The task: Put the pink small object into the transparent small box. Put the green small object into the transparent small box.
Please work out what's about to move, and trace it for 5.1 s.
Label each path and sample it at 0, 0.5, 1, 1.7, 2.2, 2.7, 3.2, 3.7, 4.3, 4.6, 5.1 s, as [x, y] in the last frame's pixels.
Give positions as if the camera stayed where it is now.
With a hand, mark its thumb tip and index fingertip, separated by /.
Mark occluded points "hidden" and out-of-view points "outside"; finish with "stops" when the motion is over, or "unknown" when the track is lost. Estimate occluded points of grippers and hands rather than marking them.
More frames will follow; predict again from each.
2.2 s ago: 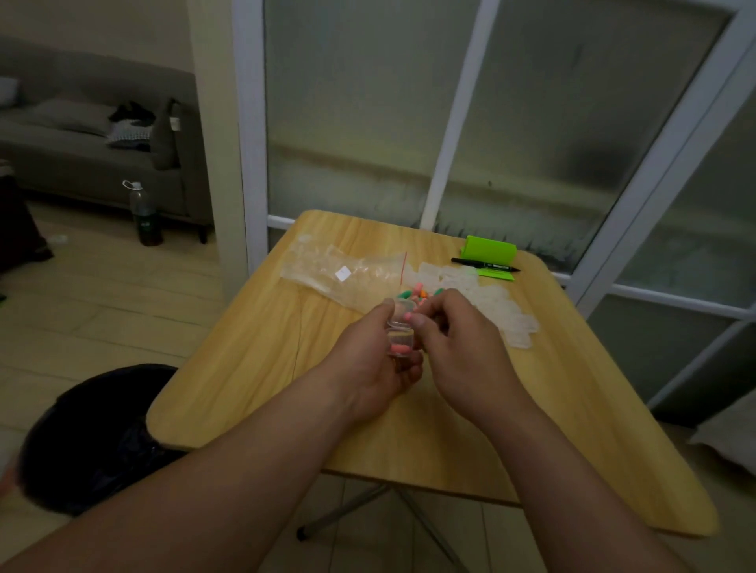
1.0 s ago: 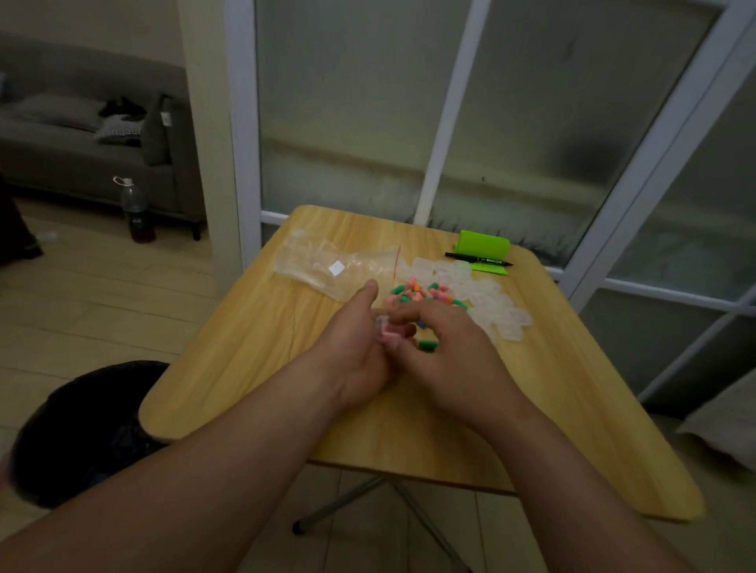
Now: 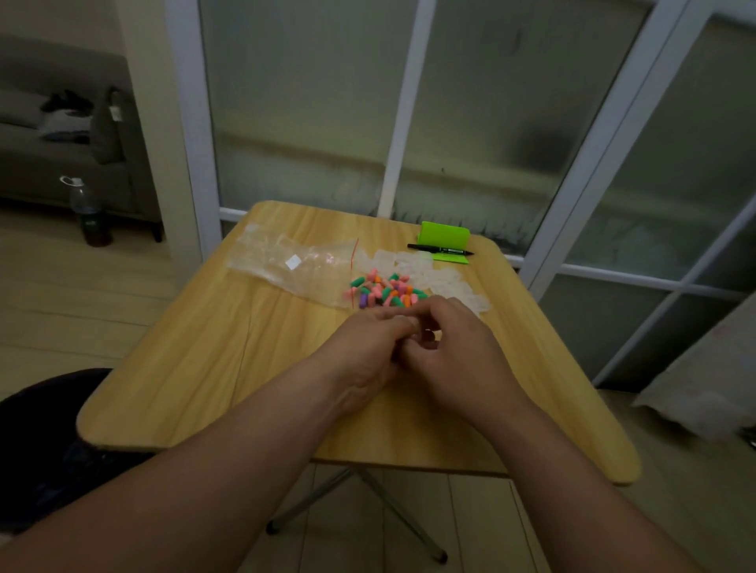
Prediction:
small transparent box: [432, 321] [477, 314] [454, 315] stops
small transparent box: hidden hidden hidden [476, 343] [399, 309] [382, 314] [390, 306] [379, 318] [380, 321] [377, 317] [323, 329]
pink earplug: [440, 319] [477, 315] [453, 317] stops
pink earplug: [440, 313] [478, 311] [455, 313] stops
left hand: [417, 328]/[435, 320] [387, 288]/[392, 293] [388, 287]/[392, 295] [387, 306]/[393, 311] [407, 306]/[404, 298] [388, 312]/[389, 307] [394, 314]/[404, 287] [382, 322]/[387, 302] [376, 320]/[376, 312] [364, 325]/[370, 306] [325, 283]/[350, 313]
right hand: [405, 336]/[403, 318] [472, 315]/[485, 305] [462, 313]/[465, 302] [467, 344]/[479, 331] [402, 292]/[390, 309] [390, 322]/[386, 306] [396, 303]/[392, 307] [384, 310]/[379, 315] [388, 313]/[381, 317] [396, 306]/[392, 310] [431, 278]/[420, 286]

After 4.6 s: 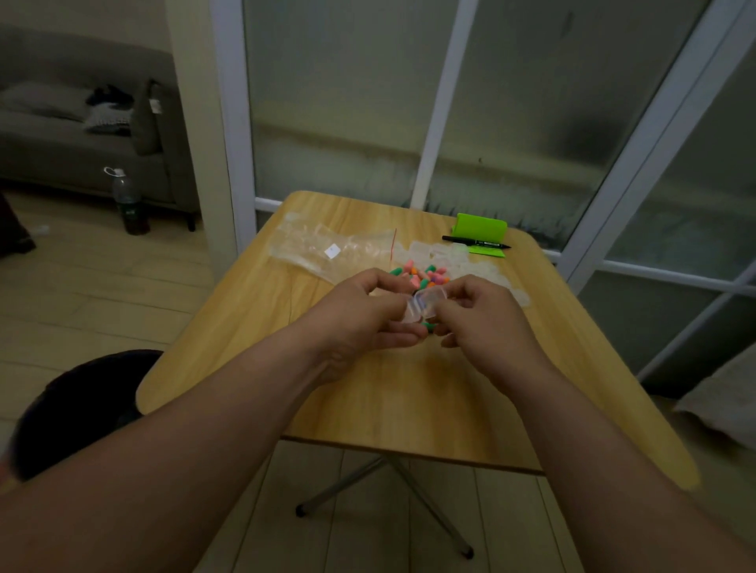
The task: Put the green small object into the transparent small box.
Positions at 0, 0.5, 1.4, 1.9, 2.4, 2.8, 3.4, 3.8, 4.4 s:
small transparent box: [419, 308] [364, 318] [383, 317] [379, 314] [381, 313] [386, 314] [389, 319] [387, 315] [406, 328]
green earplug: [430, 327] [430, 327] [381, 318] [380, 324] [382, 323] [386, 324] [389, 327] [387, 323] [406, 330]
green earplug: hidden [456, 310] [456, 310] [456, 310] [454, 307] [425, 285] [385, 316] [387, 315] [406, 327]
left hand: [407, 315]/[412, 297] [368, 273]/[392, 303] [375, 276]/[417, 292] [371, 275]/[407, 295] [377, 275]/[414, 296] [379, 275]/[413, 292] [387, 278]/[419, 290] [374, 265]/[422, 292] [416, 320]/[429, 309]
right hand: [438, 297]/[434, 302] [475, 270]/[462, 278] [384, 317]/[389, 315] [483, 291]/[473, 288] [458, 305]/[459, 300] [433, 283]/[434, 281] [397, 305]/[391, 298] [404, 293]/[393, 284] [403, 343]/[410, 292]

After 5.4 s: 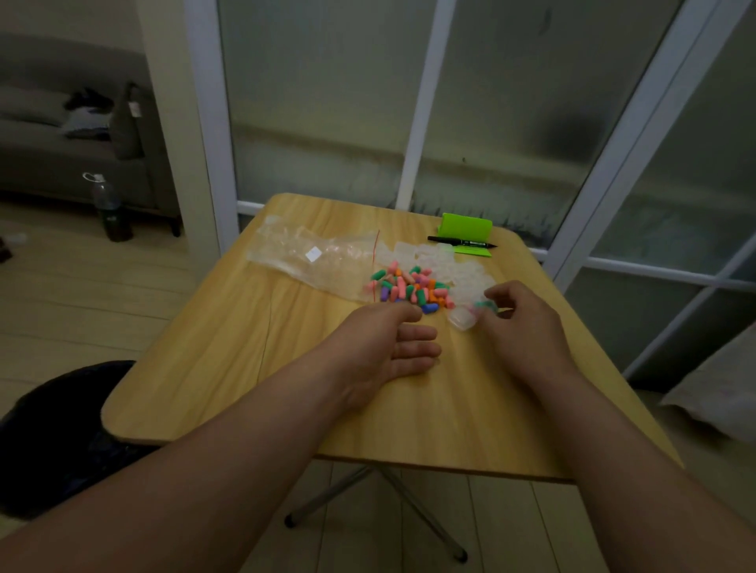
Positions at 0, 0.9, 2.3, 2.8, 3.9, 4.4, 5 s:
small transparent box: [463, 318] [456, 318] [420, 316] [414, 326] [417, 335] [410, 334] [408, 340]
green earplug: [486, 310] hidden [500, 316] stops
left hand: [419, 314]/[424, 317] [413, 313]/[419, 316] [421, 333]/[424, 307] [422, 321]/[425, 310] [422, 343]/[423, 330] [412, 343]/[414, 330] [403, 350]/[402, 330]
right hand: [479, 306]/[487, 291] [461, 313]/[453, 295] [427, 300]/[414, 312] [416, 311]/[411, 323] [417, 326]/[422, 334] [410, 326]/[414, 332] [412, 332]/[408, 329]

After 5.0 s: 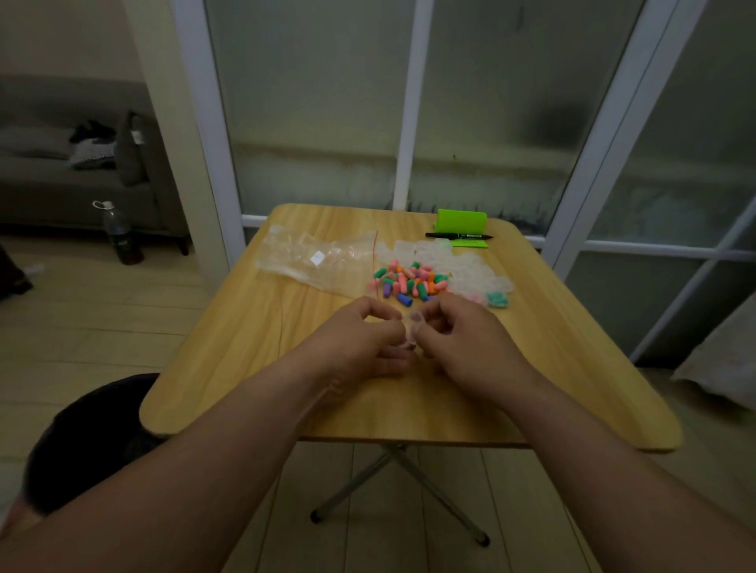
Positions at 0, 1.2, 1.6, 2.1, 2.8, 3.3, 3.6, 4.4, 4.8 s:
small transparent box: [411, 330] [367, 324] [366, 319] [368, 319] [342, 311] [361, 314] [379, 316] [365, 313] [386, 315]
blue earplug: hidden hidden [393, 292] [366, 324] [344, 318] [363, 321] [381, 323] [365, 319] [388, 318]
blue earplug: [404, 300] [404, 300] hidden hidden [402, 298] [396, 294] [385, 300] [365, 312] [388, 315]
left hand: [406, 339]/[404, 321] [370, 288]/[391, 312] [369, 286]/[394, 298] [373, 280]/[399, 290] [341, 275]/[369, 289] [358, 279]/[389, 296] [372, 284]/[410, 288] [364, 269]/[404, 295] [397, 311]/[419, 298]
right hand: [413, 321]/[410, 320] [438, 296]/[437, 298] [407, 300]/[401, 289] [377, 328]/[371, 320] [406, 300]/[412, 295] [407, 299]/[407, 293] [397, 301]/[393, 300] [373, 314]/[370, 308] [381, 323]/[387, 286]

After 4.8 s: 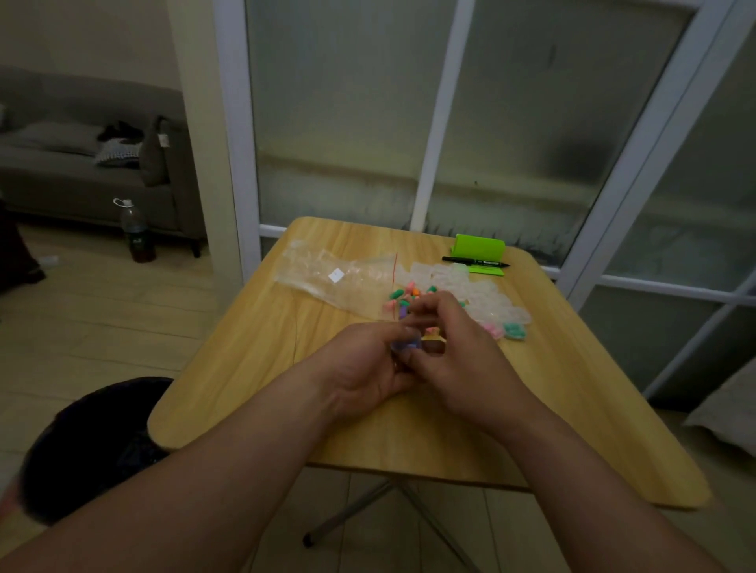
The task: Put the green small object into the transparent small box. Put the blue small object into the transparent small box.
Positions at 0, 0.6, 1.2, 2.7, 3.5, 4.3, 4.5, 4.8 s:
small transparent box: [408, 343] [422, 346] [501, 331] [536, 336] stops
small transparent box: hidden hidden hidden hidden [431, 305] [421, 329] [425, 331] [435, 332]
blue earplug: [409, 346] [457, 339] [500, 333] [536, 340] stops
blue earplug: [409, 343] [458, 334] [501, 327] [536, 335] stops
left hand: [417, 338]/[439, 326] [428, 345]/[440, 336] [467, 325]/[470, 325] [438, 310]/[449, 300] [419, 293]/[440, 309] [419, 310]/[443, 323] [422, 316]/[431, 329] [443, 338]/[438, 320]
right hand: [400, 349]/[409, 312] [418, 356]/[436, 350] [497, 335]/[514, 329] [514, 316]/[524, 321] [432, 304]/[434, 294] [417, 335]/[418, 314] [422, 337]/[423, 308] [437, 318]/[428, 331]

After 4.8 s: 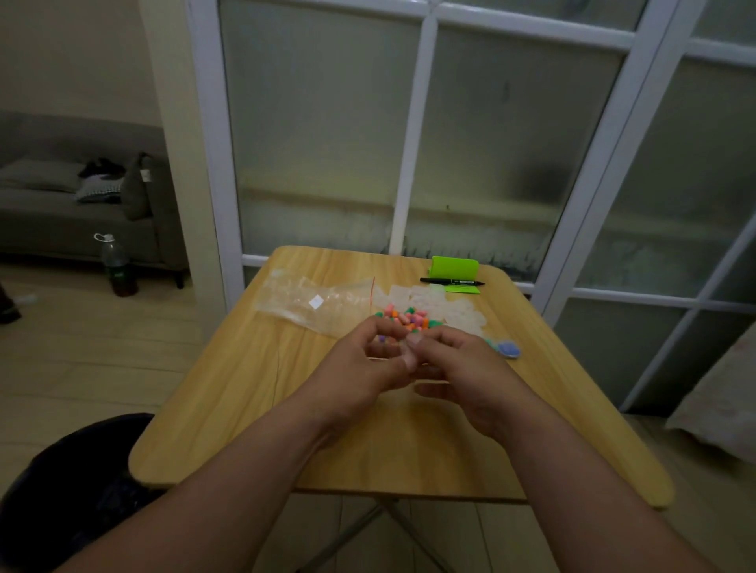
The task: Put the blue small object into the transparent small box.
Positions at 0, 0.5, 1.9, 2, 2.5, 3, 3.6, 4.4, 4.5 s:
small transparent box: [409, 352] [405, 356] [392, 377] [391, 378] [392, 372] [394, 359] [362, 360] [373, 359] [375, 360]
pink earplug: hidden hidden hidden hidden hidden hidden [401, 347] [401, 332] [391, 337]
left hand: [416, 357]/[411, 340] [408, 361]/[409, 345] [402, 371]/[400, 356] [401, 373]/[400, 357] [395, 363]/[388, 355] [387, 368]/[382, 348] [356, 325]/[381, 344] [360, 326]/[394, 341] [363, 325]/[394, 336]
right hand: [410, 339]/[403, 352] [404, 349]/[405, 349] [396, 358]/[400, 359] [398, 360]/[401, 359] [395, 350]/[395, 353] [408, 353]/[402, 352] [455, 323]/[444, 319] [405, 334]/[411, 333] [393, 337]/[400, 336]

